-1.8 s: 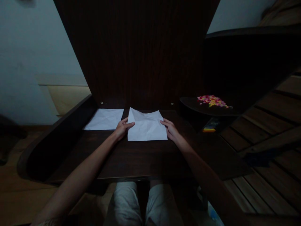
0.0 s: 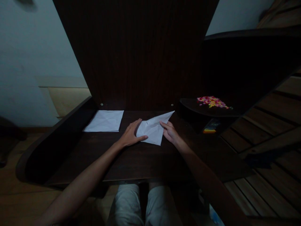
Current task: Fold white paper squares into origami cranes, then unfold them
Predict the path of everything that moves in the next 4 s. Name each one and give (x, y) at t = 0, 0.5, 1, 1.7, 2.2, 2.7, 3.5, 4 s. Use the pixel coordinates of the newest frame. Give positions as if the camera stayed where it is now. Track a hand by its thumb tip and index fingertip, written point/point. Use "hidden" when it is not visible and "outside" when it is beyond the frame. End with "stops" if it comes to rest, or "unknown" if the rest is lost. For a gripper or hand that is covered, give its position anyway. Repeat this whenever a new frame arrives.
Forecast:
white paper square: (152, 129) (153, 125) (153, 125) (153, 132) (146, 128) (146, 127) stops
left hand: (146, 137)/(143, 120) (141, 131)/(138, 120) (139, 129)/(137, 122) (146, 137)/(147, 125) (144, 131)/(144, 129) (142, 129)/(139, 119) (141, 126)/(139, 119) (139, 124)/(137, 120)
right hand: (160, 122)/(158, 120) (164, 120)/(162, 118) (165, 119)/(164, 116) (159, 124)/(156, 123) (159, 122)/(160, 116) (155, 127)/(155, 119) (154, 128)/(155, 121) (155, 127)/(156, 121)

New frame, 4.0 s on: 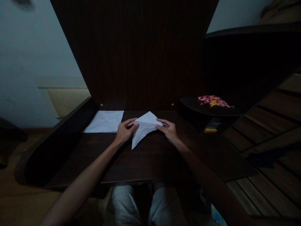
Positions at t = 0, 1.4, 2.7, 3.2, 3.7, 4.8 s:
white paper square: (146, 126) (143, 129) (147, 128) (151, 131) (144, 126) (147, 128)
left hand: (139, 124)/(138, 120) (141, 124)/(141, 127) (140, 129)/(142, 127) (139, 128)/(141, 128) (140, 129)/(139, 122) (148, 133)/(149, 134)
right hand: (156, 127)/(156, 121) (154, 126)/(153, 127) (150, 129)/(148, 125) (155, 123)/(150, 126) (151, 126)/(152, 121) (155, 121)/(153, 128)

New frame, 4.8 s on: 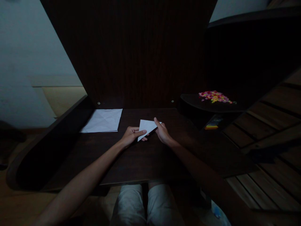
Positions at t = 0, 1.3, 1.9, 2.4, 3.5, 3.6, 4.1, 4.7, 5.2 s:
left hand: (148, 132)/(148, 133) (145, 130)/(145, 133) (145, 133)/(144, 131) (140, 132)/(140, 124) (136, 125)/(136, 123) (136, 125)/(136, 122) (139, 131)/(137, 119) (138, 126)/(137, 123) (139, 130)/(137, 125)
right hand: (154, 119)/(152, 127) (152, 121)/(150, 127) (154, 119)/(152, 126) (154, 123)/(154, 125) (155, 123)/(155, 122) (155, 122)/(155, 122) (155, 122)/(154, 120) (153, 124)/(152, 119) (151, 129)/(153, 130)

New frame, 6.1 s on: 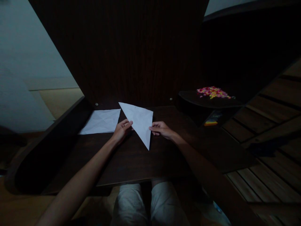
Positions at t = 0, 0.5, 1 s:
white paper square: (141, 121) (143, 122) (147, 128)
left hand: (134, 122)/(134, 123) (136, 123)/(133, 120) (142, 129)/(143, 128)

